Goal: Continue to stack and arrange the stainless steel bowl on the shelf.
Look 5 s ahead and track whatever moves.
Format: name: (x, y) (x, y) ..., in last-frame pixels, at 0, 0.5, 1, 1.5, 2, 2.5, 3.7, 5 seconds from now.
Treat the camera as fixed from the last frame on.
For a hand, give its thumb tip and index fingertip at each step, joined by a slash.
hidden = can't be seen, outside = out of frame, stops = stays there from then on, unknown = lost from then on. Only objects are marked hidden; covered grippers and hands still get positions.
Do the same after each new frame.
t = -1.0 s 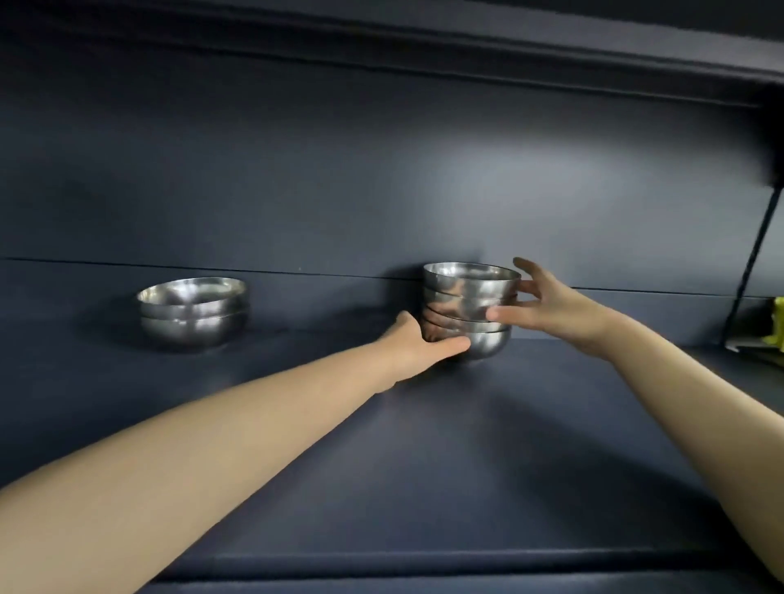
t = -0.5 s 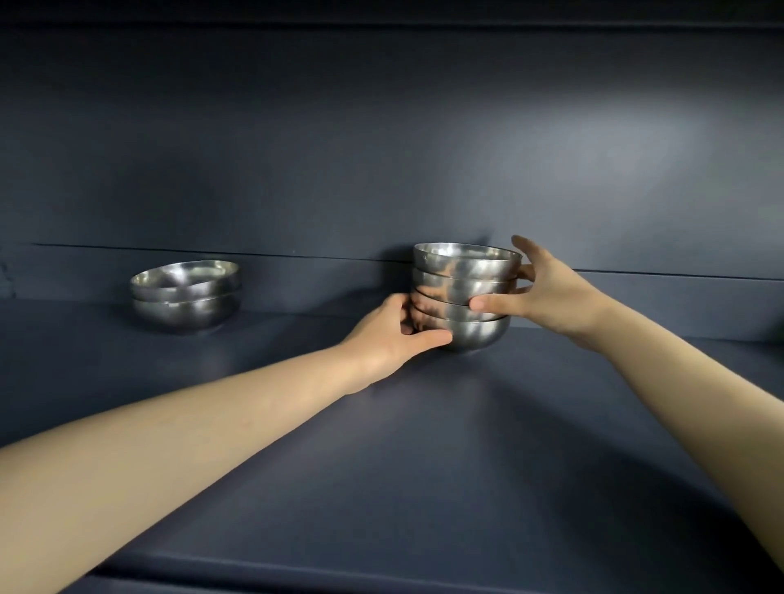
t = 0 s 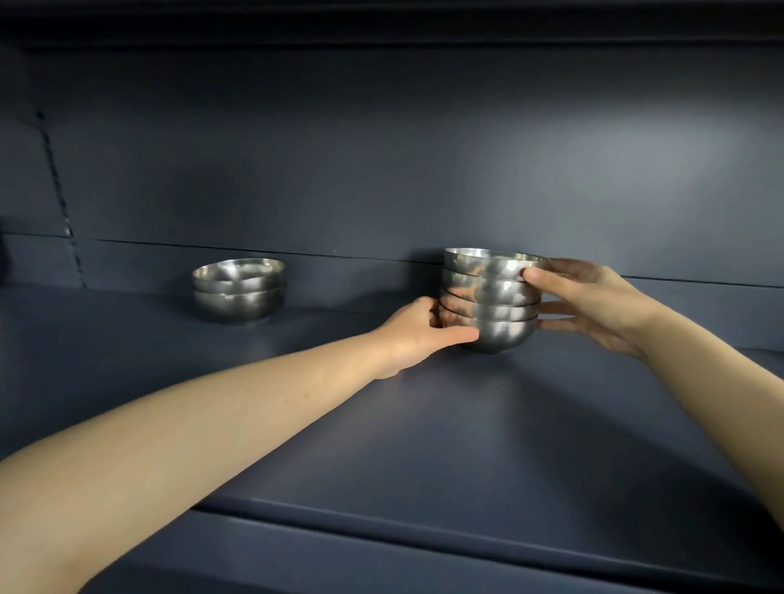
stack of four steel bowls: (492, 299) (208, 290) outside outside (12, 258) stops
stack of two steel bowls: (239, 289) (239, 289) (239, 289) (239, 289) (239, 289) (239, 289) (234, 288) (93, 279)
left hand: (480, 339)/(457, 323) (176, 340)/(186, 322) outside outside outside outside (196, 315)/(211, 306) outside
right hand: (524, 278)/(513, 274) (216, 272)/(241, 261) outside outside/(1, 235) (11, 240)/(33, 235) outside/(41, 213) (217, 284)/(283, 267) (47, 278)/(131, 258)

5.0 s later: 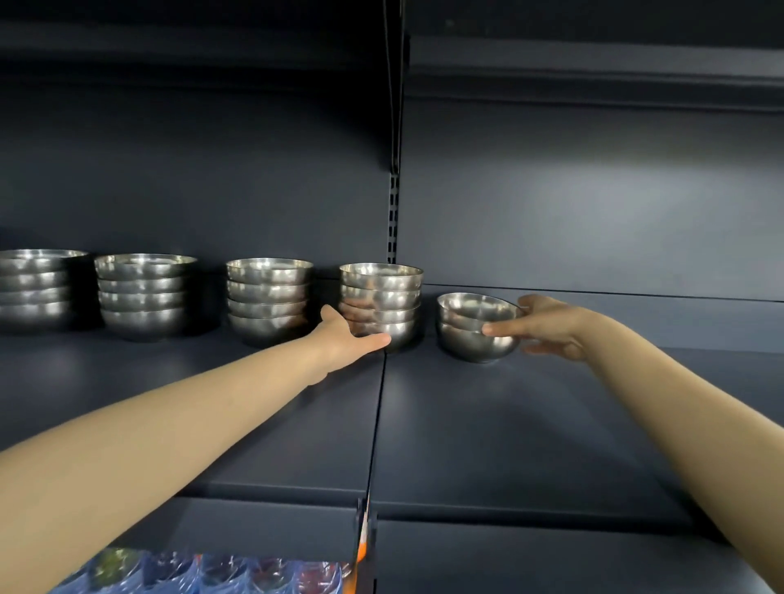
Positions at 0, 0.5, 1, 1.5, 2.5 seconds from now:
left hand: (386, 334)/(342, 318) (384, 337)/(363, 317) (382, 337)/(362, 317) (379, 336)/(362, 314) (270, 313)/(202, 284)
right hand: (479, 328)/(504, 303) (476, 320)/(501, 294) (482, 318)/(510, 291) (480, 344)/(522, 299) (347, 309)/(421, 287)

